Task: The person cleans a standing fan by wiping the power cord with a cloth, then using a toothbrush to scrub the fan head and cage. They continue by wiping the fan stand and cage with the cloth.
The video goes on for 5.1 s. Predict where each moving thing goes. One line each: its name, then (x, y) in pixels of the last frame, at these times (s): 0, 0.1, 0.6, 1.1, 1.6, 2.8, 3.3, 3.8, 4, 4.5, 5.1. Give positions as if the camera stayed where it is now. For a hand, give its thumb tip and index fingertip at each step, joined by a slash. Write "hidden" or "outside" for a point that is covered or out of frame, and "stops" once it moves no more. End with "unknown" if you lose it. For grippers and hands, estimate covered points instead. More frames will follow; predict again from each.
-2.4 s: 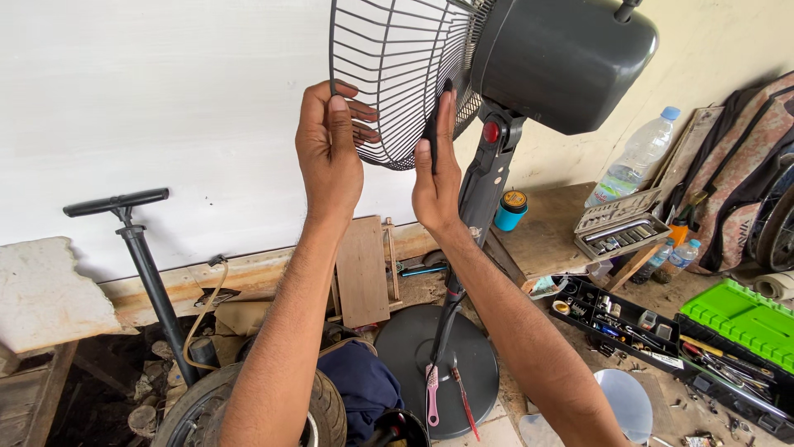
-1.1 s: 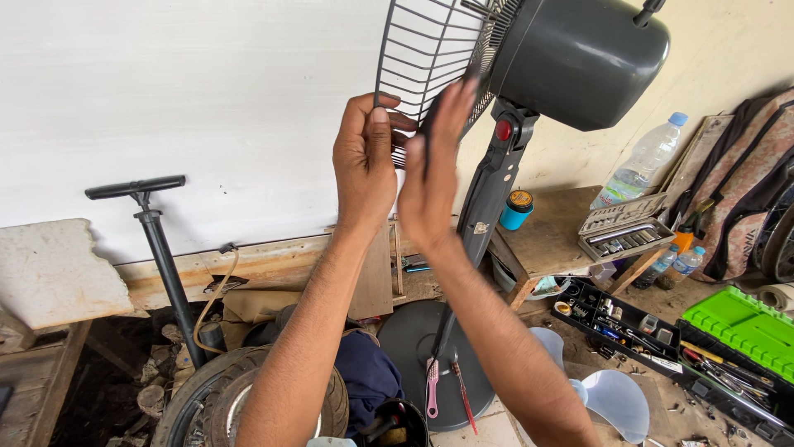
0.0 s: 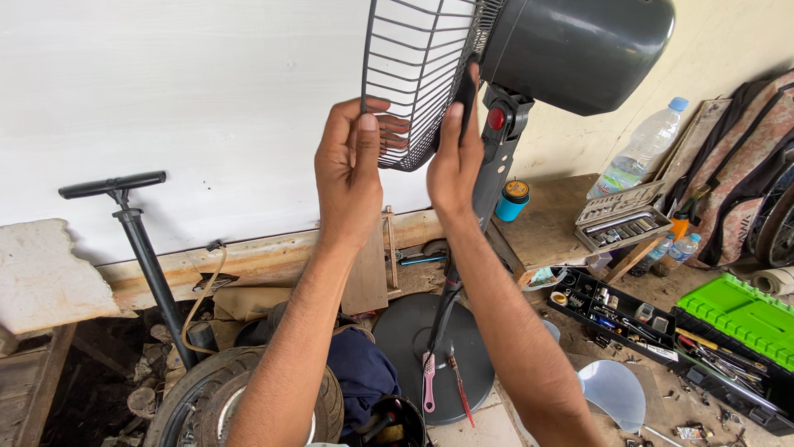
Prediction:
black cloth: (464, 94) (459, 95) (425, 145) (417, 157) (446, 126) (399, 171) (395, 169) (464, 110) (484, 130) (445, 103) outside
black standing fan: (489, 186) (490, 184) (483, 184) (482, 184) (485, 182) (477, 191) (480, 189) (471, 225) (470, 210) (499, 182) (472, 203)
left hand: (370, 118)/(387, 110) (370, 137)/(378, 116) (378, 159)/(385, 150) (379, 155)/(384, 157) (380, 156)/(386, 158) (379, 159)/(385, 170) (378, 160)/(387, 168) (380, 161)/(387, 166) (379, 145)/(374, 136) (362, 64)/(374, 57) (365, 76)/(376, 53)
right hand: (457, 109)/(476, 71) (454, 105)/(472, 64) (422, 157)/(453, 113) (408, 174)/(441, 130) (439, 139)/(465, 98) (387, 190)/(424, 140) (384, 198)/(422, 146) (482, 102)/(475, 76) (528, 126)/(485, 119) (461, 94)/(462, 69) outside

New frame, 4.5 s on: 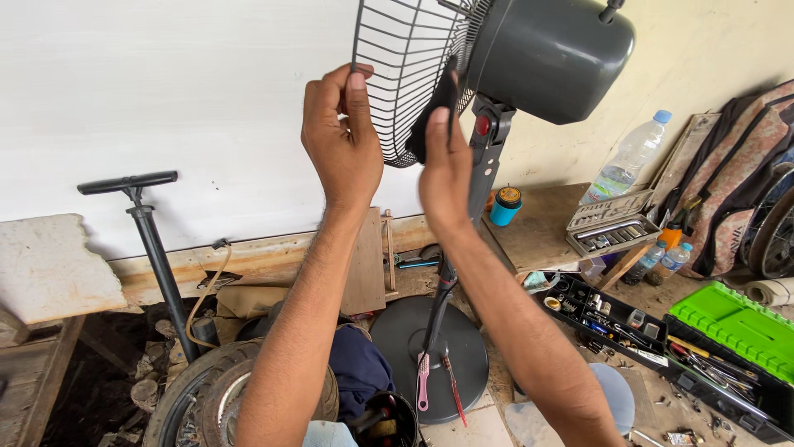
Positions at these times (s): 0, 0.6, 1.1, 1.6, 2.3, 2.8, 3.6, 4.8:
black cloth: (434, 114) (439, 18) (413, 120) (430, 89) (387, 22) (401, 32) (465, 208) (507, 40)
black standing fan: (481, 186) (457, 206) (469, 188) (477, 184) (461, 207) (448, 223) (474, 171) (464, 195)
left hand: (357, 78)/(368, 72) (359, 89)/(370, 68) (359, 87)/(369, 70) (361, 91)/(367, 74) (366, 121)/(366, 95) (365, 121)/(364, 94) (356, 124)/(359, 114) (354, 147)/(373, 163)
right hand: (447, 107)/(450, 84) outside/(437, 1) (403, 134)/(433, 86) (419, 113)/(452, 69) (392, 53)/outside (388, 81)/(376, 26) (488, 205)/(470, 197) (493, 80)/(480, 31)

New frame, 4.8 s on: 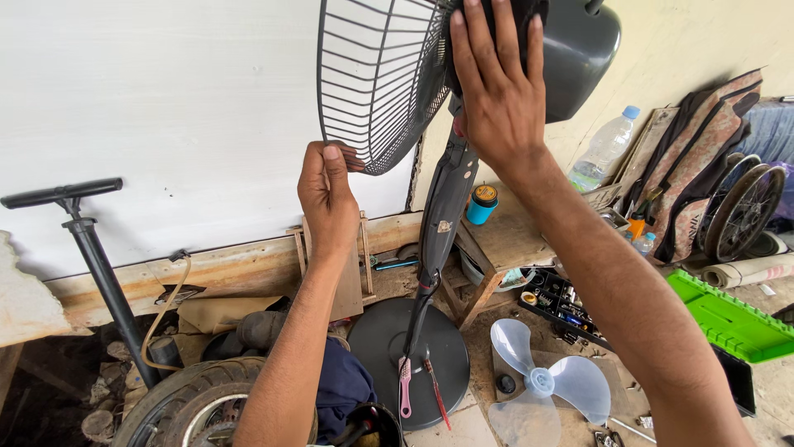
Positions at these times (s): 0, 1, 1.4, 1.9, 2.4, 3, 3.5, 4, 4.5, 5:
black cloth: (490, 31) (558, 140) (469, 170) (459, 200) (460, 197) (472, 160) (472, 236) (505, 247) (501, 247) (499, 245)
black standing fan: (449, 196) (449, 192) (447, 185) (452, 180) (450, 184) (448, 184) (451, 196) (464, 214) (465, 210) (456, 209)
left hand: (331, 147)/(352, 164) (344, 173)/(334, 162) (432, 190)/(437, 185) (427, 195)/(444, 194) (424, 196)/(441, 196) (427, 197)/(441, 198) (417, 179)/(417, 195) (428, 159)/(433, 182) (428, 151)/(431, 181) (425, 146)/(446, 169)
right hand: (476, 74)/(462, 21) (550, 146)/(585, 116) (463, 175)/(488, 142) (453, 232)/(458, 196) (456, 227)/(457, 192) (470, 191)/(477, 151) (483, 236)/(474, 225) (533, 241)/(522, 236) (528, 241)/(518, 239) (525, 241)/(515, 239)

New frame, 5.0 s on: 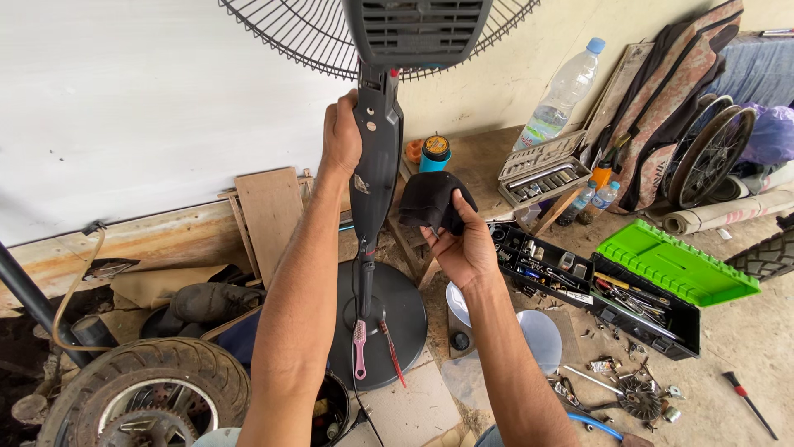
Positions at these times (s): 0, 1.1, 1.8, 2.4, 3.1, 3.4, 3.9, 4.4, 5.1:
black cloth: (432, 201) (442, 167) (396, 101) (402, 149) (402, 195) (415, 123) (393, 178) (389, 151) (401, 109)
black standing fan: (376, 161) (373, 148) (363, 142) (365, 146) (373, 143) (370, 146) (391, 145) (392, 138) (375, 153)
left hand: (347, 92)/(375, 119) (380, 156)/(351, 107) (382, 179)/(358, 121) (383, 182)/(359, 120) (377, 186)/(360, 124) (376, 190)/(355, 131) (380, 216)/(370, 164) stops
right hand: (458, 195)/(449, 194) (461, 174)/(459, 159) (393, 150)/(396, 101) (400, 194)/(403, 146) (395, 234)/(390, 196) (414, 167)/(389, 126) (399, 223)/(361, 192) (416, 195)/(368, 168) (411, 165)/(386, 109)

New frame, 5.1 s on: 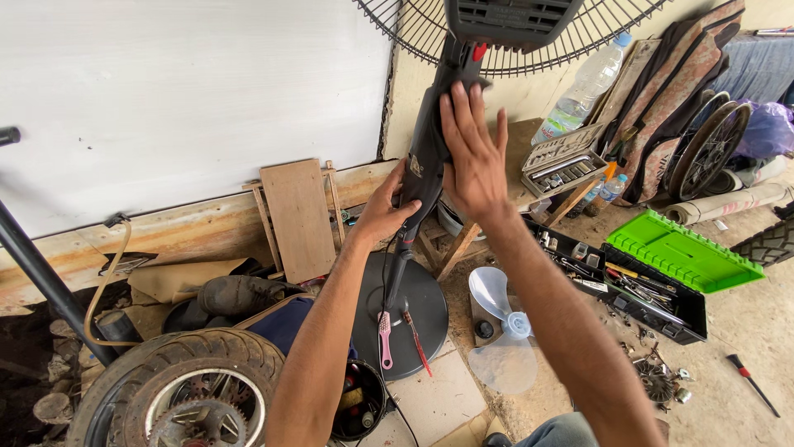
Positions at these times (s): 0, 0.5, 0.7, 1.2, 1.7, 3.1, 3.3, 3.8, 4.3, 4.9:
black cloth: (457, 99) (453, 114) (460, 126) (456, 133) (434, 215) (430, 262) (448, 256) (474, 248) (451, 259) (448, 251)
black standing fan: (429, 143) (437, 140) (443, 132) (444, 133) (449, 139) (435, 140) (439, 135) stops
left hand: (421, 204)/(405, 156) (431, 159)/(413, 113) (434, 163)/(413, 107) (433, 162)/(410, 110) (436, 165)/(406, 113) (418, 197)/(403, 175) (427, 213)/(401, 222) (468, 267)/(462, 244) (445, 223)/(436, 222) (441, 213)/(412, 223)
right hand: (462, 155)/(445, 99) (447, 128)/(474, 78) (453, 152)/(466, 104) (447, 155)/(466, 113) (428, 222)/(440, 189) (443, 256)/(434, 258) (471, 250)/(453, 247) (497, 233)/(471, 231) (491, 224)/(464, 218) (469, 235)/(465, 250)

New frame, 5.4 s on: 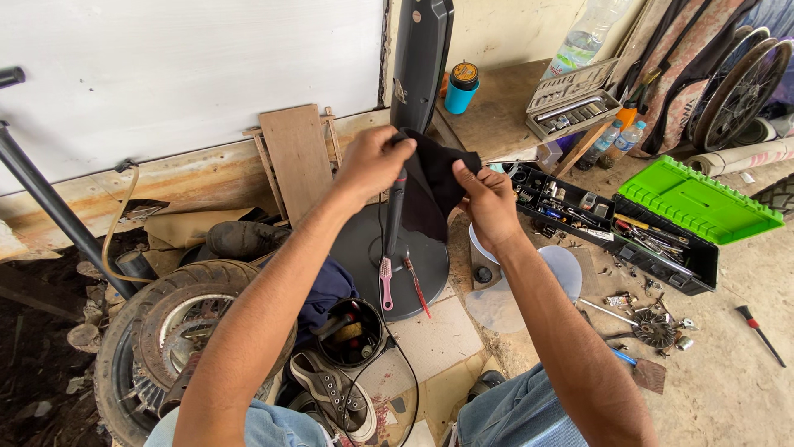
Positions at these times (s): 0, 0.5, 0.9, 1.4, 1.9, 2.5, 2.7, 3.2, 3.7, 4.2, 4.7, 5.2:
black cloth: (434, 178) (421, 182) (432, 181) (425, 195) (436, 180) (418, 181) (422, 178) (434, 187) (457, 160) (468, 2) (433, 45) (429, 139)
black standing fan: (421, 65) (421, 65) (421, 65) (421, 65) (421, 65) (421, 65) (421, 65) (421, 65) (421, 65) (414, 90) stops
left hand: (412, 145)/(410, 157) (400, 148)/(392, 162) (426, 158)/(415, 173) (434, 141)/(439, 179) (426, 175)/(418, 138) (413, 158)/(414, 136) (409, 161)/(406, 136) (426, 156)/(414, 154) (428, 97)/(413, 91) (427, 66)/outside (428, 94)/outside (414, 145)/(386, 44)
right hand: (459, 164)/(459, 184) (470, 159)/(466, 174) (460, 162)/(460, 185) (429, 184)/(423, 176) (469, 155)/(460, 150) (440, 170)/(445, 132) (441, 169)/(444, 145) (440, 184)/(436, 137) (472, 143)/(464, 127) outside (435, 62)/(440, 5) (419, 144)/(431, 106)

